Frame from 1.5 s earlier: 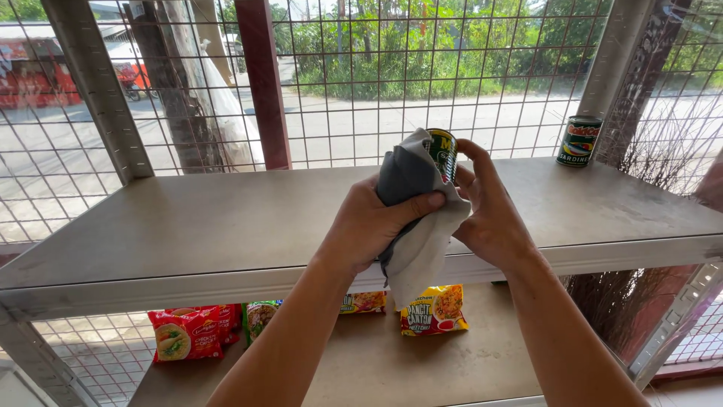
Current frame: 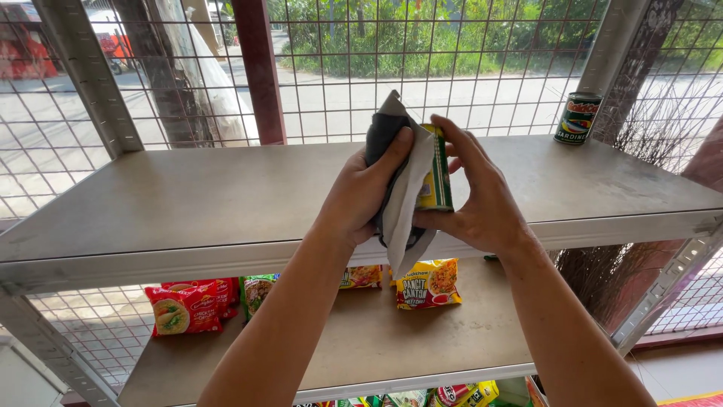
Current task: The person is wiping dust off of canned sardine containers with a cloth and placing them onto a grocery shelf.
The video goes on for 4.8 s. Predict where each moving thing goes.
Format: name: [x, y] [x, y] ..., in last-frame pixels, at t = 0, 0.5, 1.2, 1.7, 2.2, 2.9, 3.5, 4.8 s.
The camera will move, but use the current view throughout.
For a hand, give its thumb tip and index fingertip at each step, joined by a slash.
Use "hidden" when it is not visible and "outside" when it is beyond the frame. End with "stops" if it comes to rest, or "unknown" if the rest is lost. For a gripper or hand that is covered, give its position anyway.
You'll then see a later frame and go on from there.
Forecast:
green and yellow Mega sardines can: [436, 172] [440, 171] [441, 131] [439, 139] [450, 143] [436, 183] [449, 153] [449, 201]
gray and white cloth: [403, 184] [410, 188] [428, 202] [415, 198] [416, 200] [399, 187] [414, 197] [409, 194]
left hand: [398, 133]/[412, 148] [417, 141]/[429, 161] [437, 179]/[441, 170] [416, 141]/[430, 159] [426, 150]/[433, 165] [400, 131]/[415, 151] [410, 139]/[428, 161] [406, 131]/[426, 146]
right hand: [409, 216]/[441, 115] [417, 217]/[447, 121] [426, 212]/[450, 116] [414, 217]/[445, 117] [420, 196]/[455, 106] [412, 226]/[428, 128] [421, 216]/[443, 121] [419, 238]/[432, 126]

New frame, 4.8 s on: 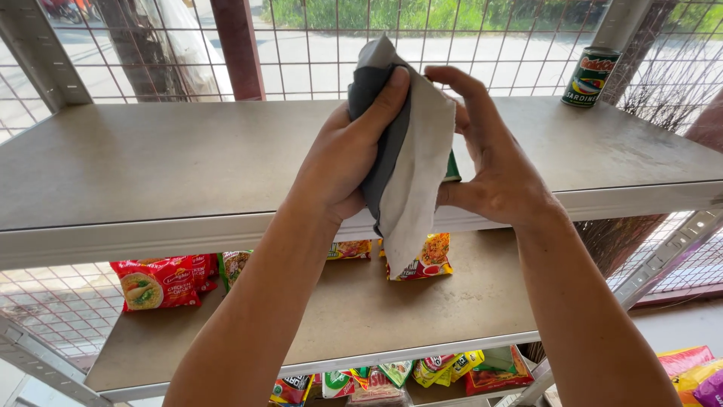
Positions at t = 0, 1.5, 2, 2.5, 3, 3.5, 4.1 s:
green and yellow Mega sardines can: [451, 165] [460, 132] [465, 125] [460, 129] [457, 112] [463, 121] [473, 128]
gray and white cloth: [404, 156] [420, 162] [429, 158] [416, 157] [423, 153] [430, 165] [430, 178]
left hand: [403, 77]/[424, 101] [440, 126]/[429, 127] [436, 122]/[424, 104] [415, 126]/[423, 117] [409, 92]/[425, 120] [419, 105]/[417, 136] [450, 145]/[431, 136]
right hand: [415, 207]/[433, 73] [427, 161]/[440, 104] [428, 146]/[442, 110] [430, 159]/[450, 106] [433, 148]/[444, 109] [434, 149]/[440, 108] [434, 153]/[442, 102]

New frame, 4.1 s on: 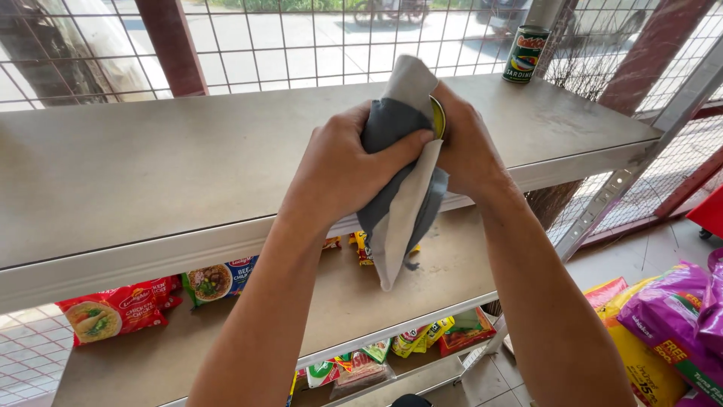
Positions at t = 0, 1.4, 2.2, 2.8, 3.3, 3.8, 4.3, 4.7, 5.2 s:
green and yellow Mega sardines can: [437, 118] [429, 111] [420, 132] [412, 125] [412, 115] [405, 120] [405, 119] [416, 131] [424, 129]
gray and white cloth: [404, 170] [390, 173] [384, 184] [381, 185] [379, 183] [372, 184] [377, 184] [374, 182] [383, 188]
left hand: [422, 138]/[400, 129] [395, 124]/[380, 110] [397, 131]/[383, 109] [378, 112]/[379, 99] [376, 121]/[374, 113] [356, 111]/[367, 118] [379, 112]/[365, 102] [400, 115]/[364, 99] [415, 153]/[378, 109]
right hand: [403, 144]/[406, 94] [398, 148]/[414, 101] [390, 162]/[407, 110] [410, 155]/[408, 104] [411, 149]/[409, 103] [413, 151]/[405, 103] [408, 155]/[403, 105] [401, 160]/[401, 107] [401, 159]/[407, 106]

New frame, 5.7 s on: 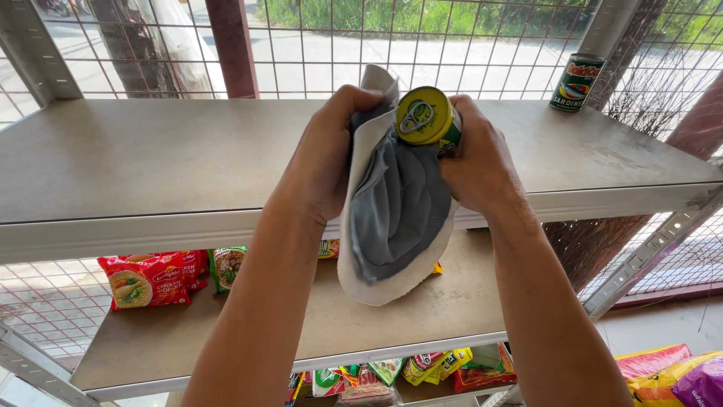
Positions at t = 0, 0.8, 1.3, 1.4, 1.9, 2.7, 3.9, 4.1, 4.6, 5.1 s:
green and yellow Mega sardines can: [430, 120] [428, 122] [409, 136] [418, 136] [426, 132] [440, 125] [442, 123] [443, 124] [436, 119] [448, 118]
gray and white cloth: [392, 192] [393, 198] [351, 119] [372, 105] [443, 121] [396, 128] [397, 136] [397, 139] [384, 132] [401, 143]
left hand: [378, 101]/[391, 110] [388, 122]/[382, 100] [307, 84]/[286, 64] [342, 67]/[315, 46] [470, 98]/[474, 68] [407, 104]/[399, 96] [404, 114]/[404, 95] [404, 118]/[404, 92] [369, 82]/[391, 91] [408, 115]/[407, 92]
right hand: [429, 154]/[435, 110] [410, 156]/[436, 112] [421, 167]/[415, 117] [414, 166]/[416, 117] [420, 142]/[430, 106] [435, 159]/[436, 117] [420, 151]/[424, 113] [423, 155]/[424, 113] [422, 156]/[423, 110] [416, 149]/[427, 112]

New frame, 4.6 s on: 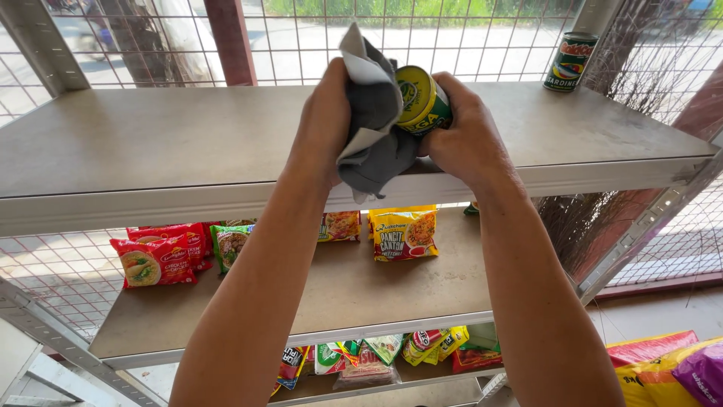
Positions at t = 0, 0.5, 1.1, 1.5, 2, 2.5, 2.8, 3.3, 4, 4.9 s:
green and yellow Mega sardines can: [423, 102] [434, 101] [434, 108] [421, 108] [437, 112] [446, 105] [442, 102] [434, 107] [438, 104] [440, 113]
gray and white cloth: [373, 115] [389, 126] [385, 127] [378, 133] [387, 129] [393, 131] [390, 133] [392, 132] [389, 142] [391, 143]
left hand: [355, 67]/[379, 75] [393, 98]/[393, 76] [397, 86]/[396, 89] [381, 86]/[390, 89] [401, 85]/[402, 88] [424, 115]/[408, 90] [415, 115]/[406, 80] [395, 81]/[401, 83] [410, 119]/[403, 84] [421, 112]/[407, 85]
right hand: [410, 139]/[410, 94] [404, 132]/[414, 95] [410, 133]/[419, 96] [420, 140]/[420, 100] [416, 142]/[417, 99] [412, 132]/[426, 98] [428, 133]/[432, 91] [398, 132]/[425, 90] [423, 136]/[431, 95] [408, 135]/[424, 94]

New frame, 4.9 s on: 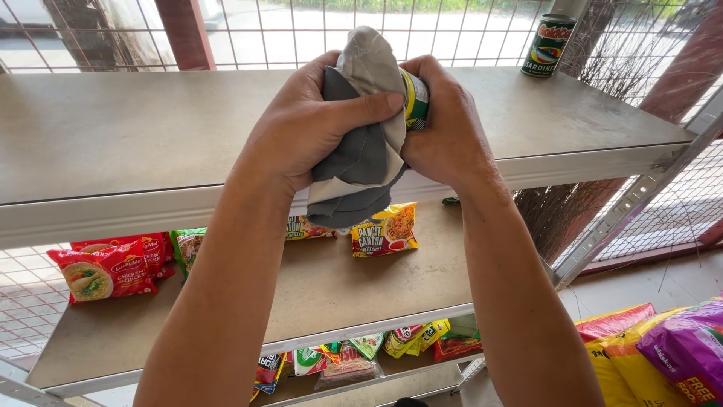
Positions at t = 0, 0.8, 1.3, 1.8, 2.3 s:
green and yellow Mega sardines can: [415, 101] [418, 86] [393, 63] [420, 42] [415, 48]
gray and white cloth: [361, 133] [366, 136] [340, 143] [373, 142] [368, 129]
left hand: [394, 99]/[378, 69] [393, 81]/[382, 67] [374, 60]/[367, 58] [399, 90]/[370, 53] [326, 38]/[349, 42]
right hand: [381, 125]/[397, 80] [410, 119]/[412, 74] [393, 124]/[383, 73] [427, 59]/[403, 59] [410, 70]/[419, 35]

